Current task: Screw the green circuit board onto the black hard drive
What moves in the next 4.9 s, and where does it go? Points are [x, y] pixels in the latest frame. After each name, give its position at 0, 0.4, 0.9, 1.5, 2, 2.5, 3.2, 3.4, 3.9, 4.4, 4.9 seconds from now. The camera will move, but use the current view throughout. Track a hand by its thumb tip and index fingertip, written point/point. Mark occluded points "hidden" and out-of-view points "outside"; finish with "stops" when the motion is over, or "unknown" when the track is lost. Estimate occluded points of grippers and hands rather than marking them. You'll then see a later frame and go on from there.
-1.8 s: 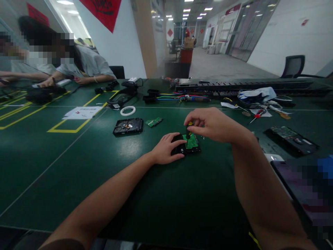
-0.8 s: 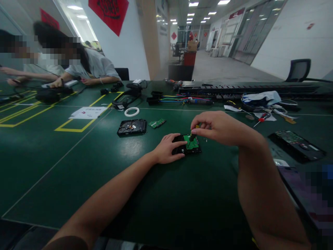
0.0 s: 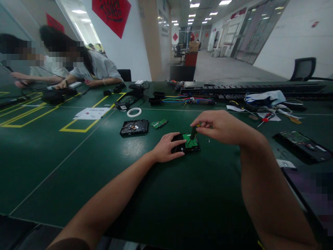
right hand: [198, 129]/[193, 128] [200, 126]/[194, 126] [202, 124]/[196, 124] [200, 123]/[196, 121] [196, 123]/[193, 123] [200, 123]/[193, 122] [196, 126]/[197, 125] [195, 126]/[196, 126] [196, 125]/[198, 126] [198, 128]/[194, 125] [199, 124]/[193, 125]

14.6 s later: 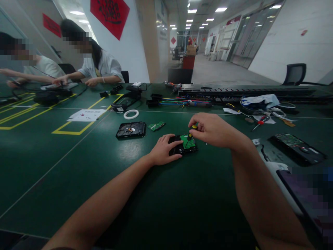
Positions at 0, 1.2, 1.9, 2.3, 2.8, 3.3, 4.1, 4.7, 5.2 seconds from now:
left hand: [182, 157]/[184, 142] [182, 157]/[185, 141] [182, 157]/[184, 142] [182, 157]/[184, 142] [182, 157]/[185, 141] [182, 157]/[184, 142] [181, 154]/[184, 140] [180, 151]/[179, 136] [179, 151]/[179, 137]
right hand: [193, 131]/[191, 129] [193, 129]/[190, 128] [191, 128]/[190, 129] [193, 129]/[190, 128] [194, 127]/[189, 126] [196, 129]/[190, 128] [193, 128]/[188, 125] [190, 128]/[186, 129] [192, 127]/[187, 124]

